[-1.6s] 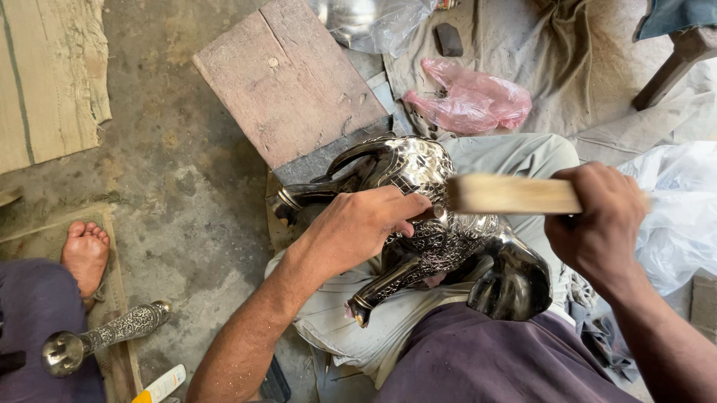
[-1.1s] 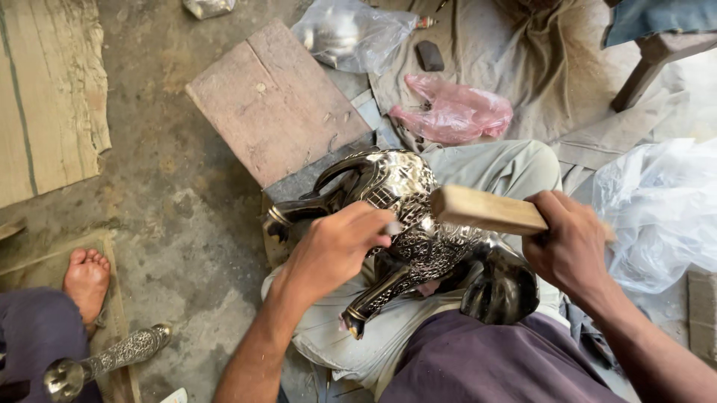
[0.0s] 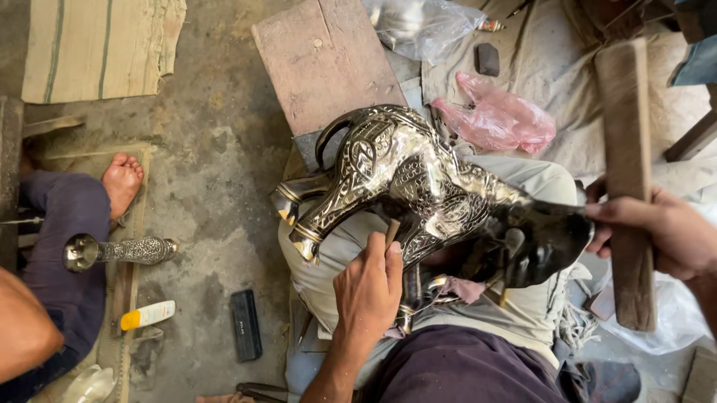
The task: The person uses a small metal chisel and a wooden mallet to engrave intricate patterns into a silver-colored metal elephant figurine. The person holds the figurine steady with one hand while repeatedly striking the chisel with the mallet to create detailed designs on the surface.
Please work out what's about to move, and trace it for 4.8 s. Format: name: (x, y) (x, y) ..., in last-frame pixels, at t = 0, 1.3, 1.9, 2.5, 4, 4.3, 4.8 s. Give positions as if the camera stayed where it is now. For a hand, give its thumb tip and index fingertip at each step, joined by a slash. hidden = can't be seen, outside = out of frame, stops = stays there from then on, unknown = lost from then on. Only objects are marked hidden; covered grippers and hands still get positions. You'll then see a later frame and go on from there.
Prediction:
wooden mallet stick: (629, 185) (495, 152) (495, 105) (481, 135) (534, 80) (499, 149) (483, 133)
small metal chisel: (391, 233) (364, 148) (382, 149) (384, 152) (388, 149) (395, 158) (344, 185)
left hand: (395, 249)/(385, 253) (379, 166)/(372, 147) (388, 174)/(379, 148) (388, 176)/(380, 155) (390, 173)/(386, 146) (385, 170)/(389, 146) (363, 182)/(347, 178)
right hand: (597, 212)/(591, 208) (509, 169)/(509, 147) (496, 158)/(506, 140) (517, 154)/(514, 137) (515, 147)/(525, 130) (530, 169)/(533, 148) (502, 134)/(488, 112)

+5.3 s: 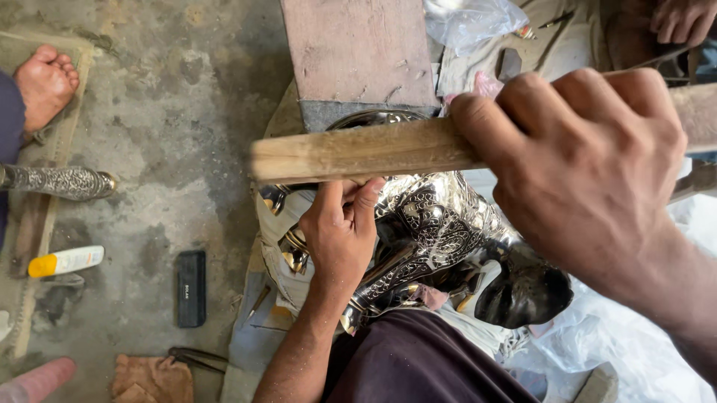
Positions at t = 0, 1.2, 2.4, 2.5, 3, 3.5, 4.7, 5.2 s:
wooden mallet stick: (459, 142) (447, 146) (455, 152) (436, 158) (368, 178) (459, 161) (436, 117) (466, 184)
small metal chisel: (356, 188) (355, 192) (358, 189) (358, 190) (360, 195) (362, 201) (372, 199) hidden
left hand: (378, 181)/(365, 177) (381, 182)/(369, 182) (377, 184)/(366, 184) (377, 185)/(365, 185) (377, 190)/(366, 196) (382, 194)/(372, 191) (389, 203)/(377, 193) (377, 208)/(365, 210)
right hand: (505, 125)/(483, 103) (497, 131)/(484, 111) (463, 135)/(470, 111) (477, 148)/(470, 121) (480, 163)/(473, 124) (490, 144)/(472, 120) (521, 153)/(512, 136) (498, 169)/(486, 148)

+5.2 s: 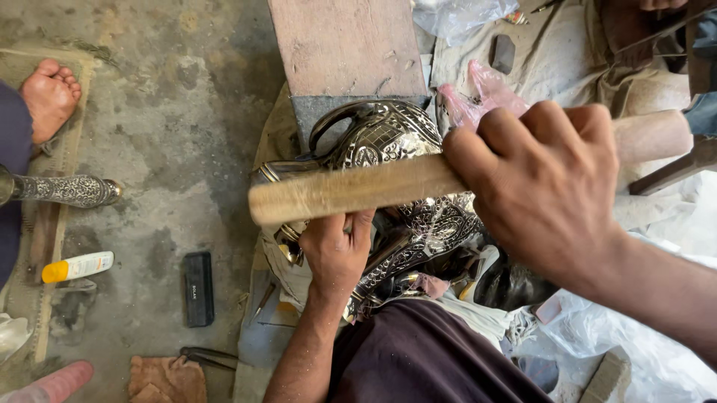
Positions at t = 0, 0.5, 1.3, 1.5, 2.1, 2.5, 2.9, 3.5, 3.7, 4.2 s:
wooden mallet stick: (448, 174) (428, 184) (372, 230) (401, 217) (400, 272) (520, 173) (614, 184) (518, 195) (523, 186) (515, 233)
small metal chisel: hidden hidden (342, 210) (342, 219) (343, 239) (388, 192) (409, 212) (411, 202) (413, 212) (412, 210)
left hand: (369, 203)/(357, 206) (365, 209)/(354, 199) (366, 224)/(350, 203) (370, 222)/(364, 206) (367, 220)/(359, 211) (400, 200)/(387, 177) (412, 216)/(416, 197) (421, 210)/(420, 192) (418, 214)/(417, 201) (405, 215)/(413, 198)
right hand: (480, 156)/(465, 137) (448, 167)/(451, 156) (427, 191)/(439, 168) (451, 190)/(452, 171) (453, 207)/(477, 195) (543, 188)/(543, 166) (528, 200)/(539, 191) (543, 203)/(549, 184) (549, 195)/(557, 181) (531, 194)/(552, 183)

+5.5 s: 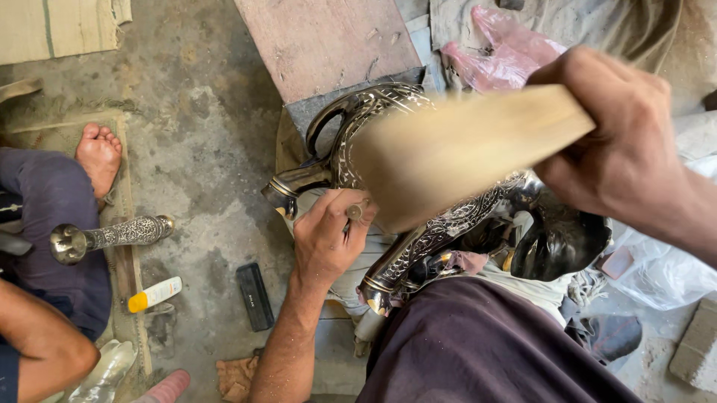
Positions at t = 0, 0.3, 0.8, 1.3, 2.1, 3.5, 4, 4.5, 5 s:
wooden mallet stick: (482, 146) (496, 154) (502, 131) (502, 84) (571, 67) (505, 144) (453, 109) (450, 172) (605, 205)
small metal chisel: (357, 210) (351, 205) (340, 196) (367, 185) (361, 191) (364, 207) (316, 221) (349, 204) (387, 184)
left hand: (364, 211)/(358, 194) (373, 211)/(355, 196) (360, 200)/(344, 188) (375, 196)/(361, 175) (365, 203)/(354, 183) (352, 209)/(356, 197) (337, 208)/(317, 211) (338, 211)/(325, 209) (390, 209)/(389, 169)
right hand: (511, 125)/(525, 91) (517, 139)/(516, 119) (545, 152)/(546, 101) (523, 129)/(516, 88) (527, 132)/(526, 107) (508, 150)/(519, 106) (508, 100)/(493, 86) (513, 158)/(483, 132) (548, 304)/(585, 249)

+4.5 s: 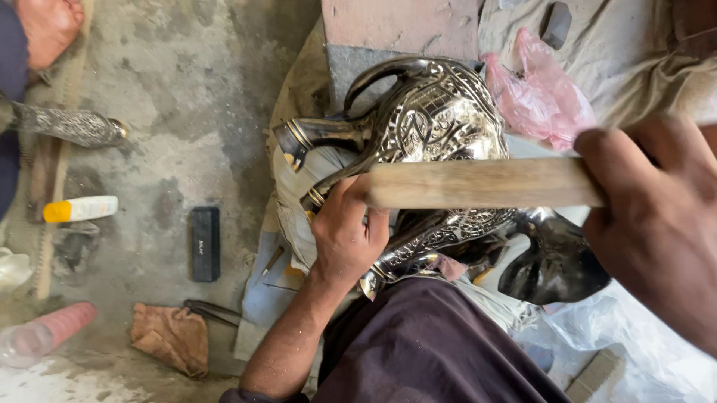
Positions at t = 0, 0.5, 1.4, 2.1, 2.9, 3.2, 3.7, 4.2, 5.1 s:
engraved metal elephant figurine: (448, 151) (448, 151) (448, 151) (448, 151) (448, 151) (469, 191) (458, 189) (444, 175) (474, 192)
wooden mallet stick: (527, 182) (627, 260) (572, 259) (435, 197) (664, 194) (616, 233) (649, 245) (597, 218) (610, 135)
small metal chisel: (412, 180) (465, 173) (477, 194) (412, 173) (332, 147) (372, 138) (300, 127) (339, 134) (410, 166)
left hand: (387, 184)/(376, 176) (456, 200)/(476, 157) (432, 186)/(472, 185) (395, 181)/(388, 171) (354, 160)/(346, 162) (372, 154)/(356, 165) (311, 149)/(308, 148) (340, 154)/(330, 154) (435, 168)/(423, 154)
right hand: (601, 191)/(592, 154) (543, 336)/(590, 294) (505, 299)/(567, 262) (564, 239)/(533, 168) (602, 233)/(627, 222) (589, 245)/(567, 231) (573, 284)/(563, 255) (554, 240)/(544, 236) (643, 170)/(667, 141)

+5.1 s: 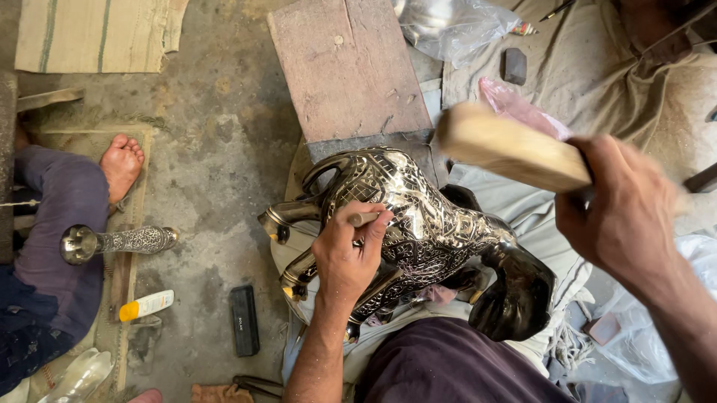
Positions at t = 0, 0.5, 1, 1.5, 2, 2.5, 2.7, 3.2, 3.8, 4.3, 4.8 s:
wooden mallet stick: (527, 154) (499, 153) (495, 119) (526, 142) (547, 176) (546, 169) (526, 192) (623, 137) (516, 198) (537, 149) (419, 215)
small metal chisel: (366, 217) (368, 212) (370, 207) (387, 200) (412, 203) (431, 193) (423, 201) (409, 197) (425, 201) (342, 204) hidden
left hand: (387, 214)/(373, 207) (386, 210)/(370, 199) (390, 210)/(375, 199) (401, 209)/(392, 189) (404, 213)/(422, 185) (401, 201)/(427, 184) (403, 211)/(424, 188) (403, 217)/(410, 187) (397, 203)/(424, 187) (371, 205)/(360, 201) (374, 225)/(364, 213)
right hand: (564, 176)/(571, 150) (524, 152)/(511, 120) (523, 147)/(512, 117) (558, 158)/(561, 137) (554, 169)/(561, 155) (538, 194)/(546, 179) (543, 198)/(551, 182) (544, 184)/(553, 170) (529, 190)/(537, 188) (538, 191)/(558, 170) (473, 175)/(470, 152)

